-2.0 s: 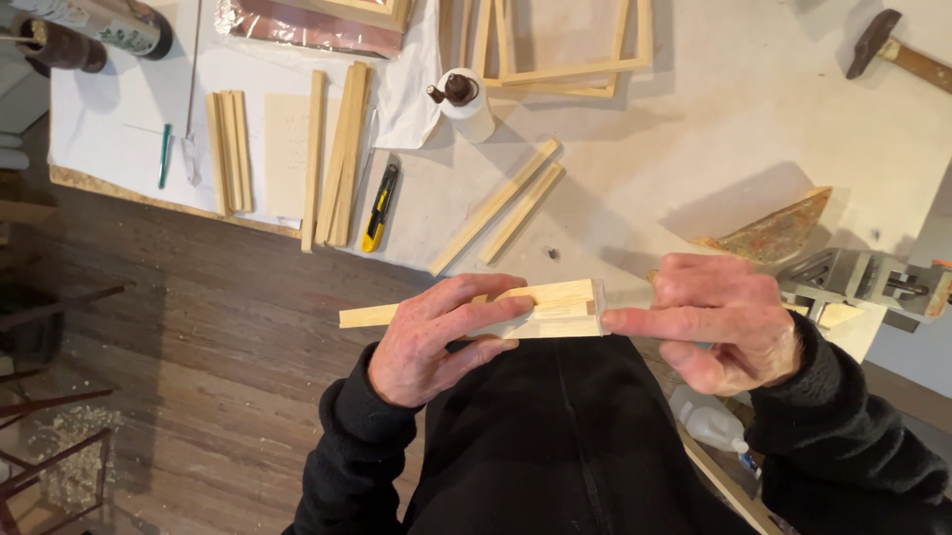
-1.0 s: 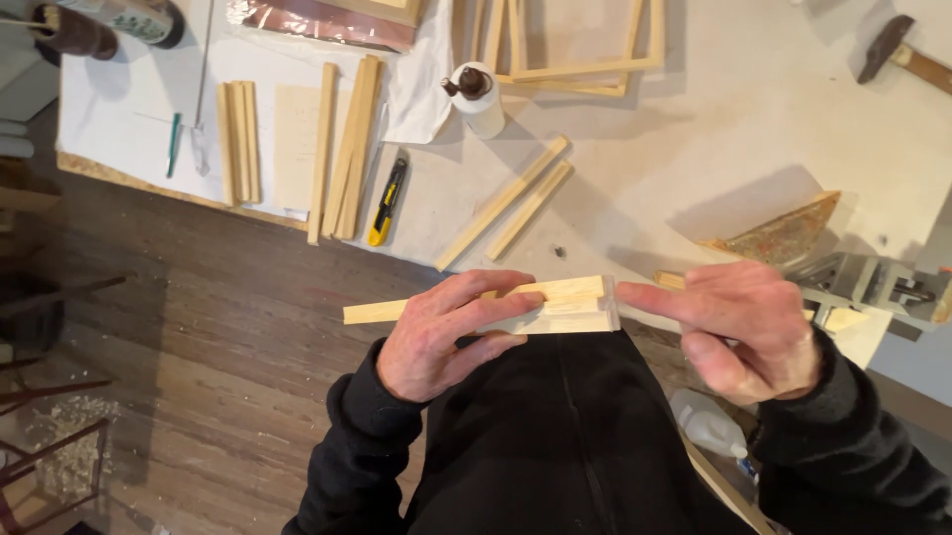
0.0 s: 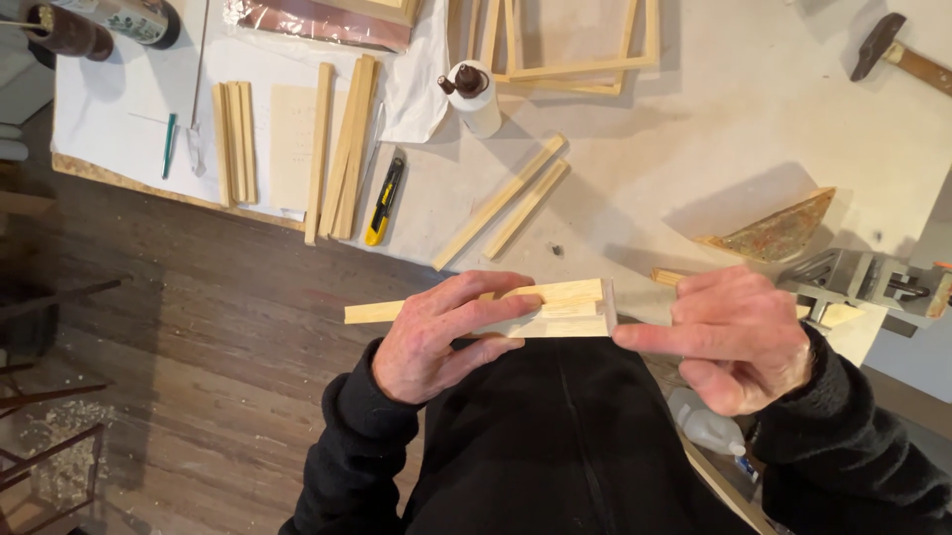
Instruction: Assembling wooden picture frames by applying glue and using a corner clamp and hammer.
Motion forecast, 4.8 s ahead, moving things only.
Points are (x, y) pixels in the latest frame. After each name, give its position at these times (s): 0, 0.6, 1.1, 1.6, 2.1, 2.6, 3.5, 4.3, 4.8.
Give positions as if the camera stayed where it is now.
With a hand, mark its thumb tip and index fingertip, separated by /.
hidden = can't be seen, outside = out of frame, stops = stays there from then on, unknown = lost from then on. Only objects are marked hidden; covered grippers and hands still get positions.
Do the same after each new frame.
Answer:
long wooden strip: (473, 302) (479, 306) (470, 308) (452, 300) (618, 297) (836, 327) (897, 210) (880, 199) (874, 200)
short wooden strip: (528, 328) (531, 333) (503, 334) (483, 330) (657, 337) (847, 374) (752, 288) stops
triangular chipboard piece: (779, 232) (779, 232) (779, 232) (779, 232) (779, 232) (779, 232) (779, 232) (773, 224) (828, 266)
left hand: (515, 348)/(533, 297) (514, 354)/(535, 306) (504, 342)/(526, 305) (483, 356)/(513, 324) (656, 352)/(706, 339) (887, 409)/(930, 414) (780, 300)/(781, 287) (760, 218)/(782, 193) (832, 256)/(855, 234)
right hand: (690, 337)/(629, 322) (687, 302)/(638, 265) (613, 336)/(601, 323) (577, 353)/(580, 323) (780, 407)/(780, 413) (887, 335)/(849, 284) (912, 201)/(935, 174) (889, 211)/(912, 185) (893, 216)/(900, 190)

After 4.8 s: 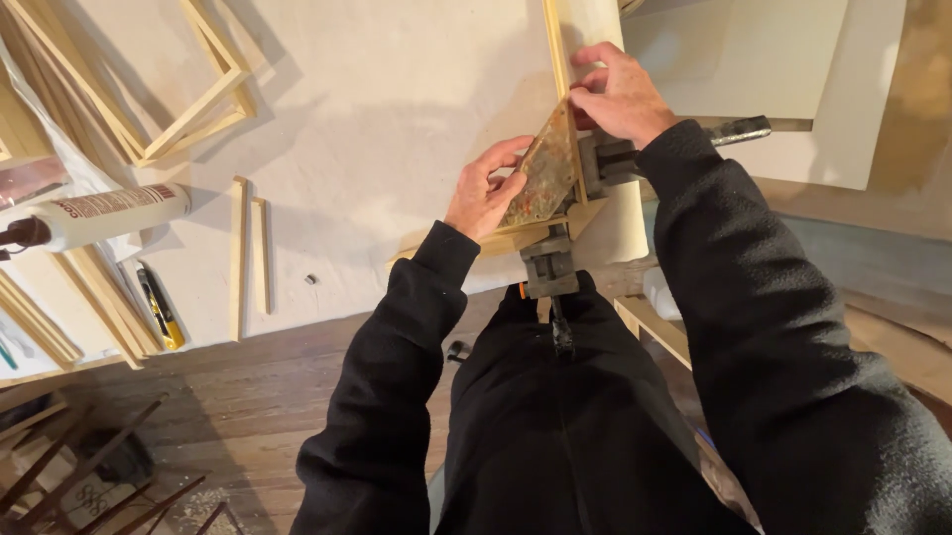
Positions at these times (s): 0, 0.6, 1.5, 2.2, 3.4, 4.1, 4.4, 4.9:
long wooden strip: (564, 82) (524, 99) stops
short wooden strip: (498, 230) (498, 230) (473, 244) (482, 237) (474, 223) stops
triangular chipboard piece: (546, 175) (543, 180) (515, 198) (482, 185) stops
black clamp screw handle: (562, 334) (562, 334) (562, 334) (562, 334) (534, 344) stops
left hand: (522, 175)/(533, 141) (503, 224)/(491, 173) (442, 264)/(458, 229) (482, 271)/(509, 236) (497, 253)/(521, 234) (499, 246)/(522, 231) stops
right hand: (576, 95)/(578, 58) (566, 120)/(566, 85) (535, 214)/(512, 176) (534, 206)/(532, 197) (519, 352)/(546, 328) (540, 343)/(543, 323) (537, 336)/(523, 334) (551, 336)/(520, 340)

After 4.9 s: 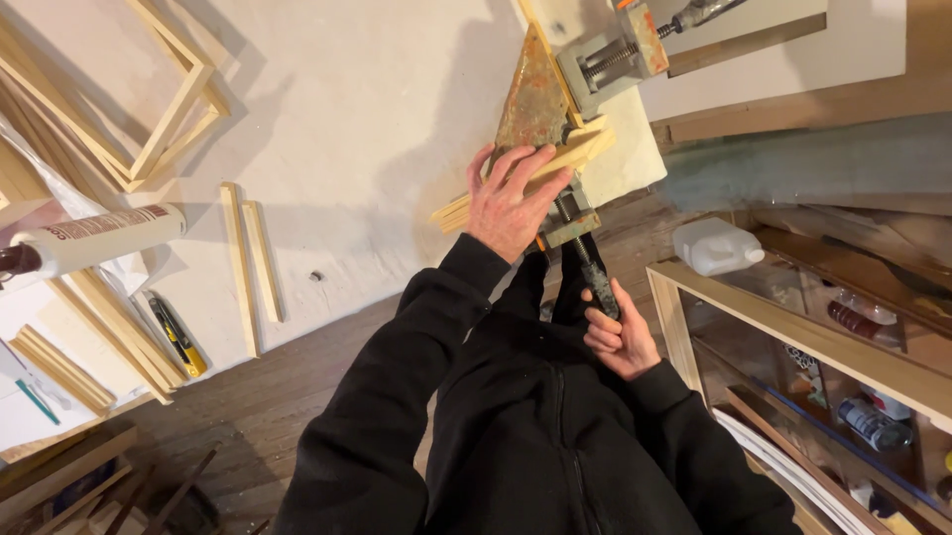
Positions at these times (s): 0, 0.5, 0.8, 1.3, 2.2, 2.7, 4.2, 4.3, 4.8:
long wooden strip: (535, 27) (535, 27) (535, 27) (535, 27) (534, 39) (527, 50) stops
triangular chipboard piece: (533, 101) (533, 101) (533, 101) (533, 101) (555, 61) (557, 53) (552, 59) stops
black clamp screw handle: (712, 7) (712, 7) (712, 7) (712, 7) (712, 7) (712, 7) (731, 19) (733, 7) (737, 20)
left hand: (547, 199)/(566, 176) (549, 198)/(564, 176) (549, 196)/(564, 174) (550, 190)/(559, 164) (592, 196)/(589, 136) stops
right hand: (612, 287)/(580, 298) (613, 285)/(586, 302) (603, 297)/(599, 285) (617, 276)/(589, 292) (537, 8)/outside (614, 3)/outside (726, 38)/(735, 31) (730, 48)/(720, 10) (730, 34)/(707, 29)

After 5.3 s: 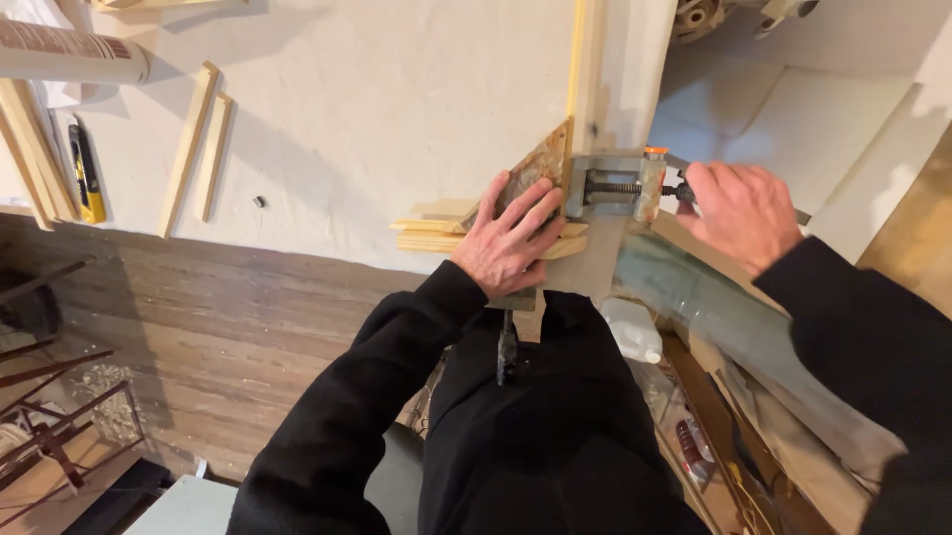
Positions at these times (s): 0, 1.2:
short wooden strip: (485, 227) (453, 226)
triangular chipboard piece: (538, 174) (486, 174)
black clamp screw handle: (506, 357) (463, 353)
black clamp screw handle: (717, 196) (655, 193)
left hand: (536, 264)/(556, 223) (487, 266)/(506, 223)
right hand: (682, 207)/(701, 186) (480, 347)/(455, 350)

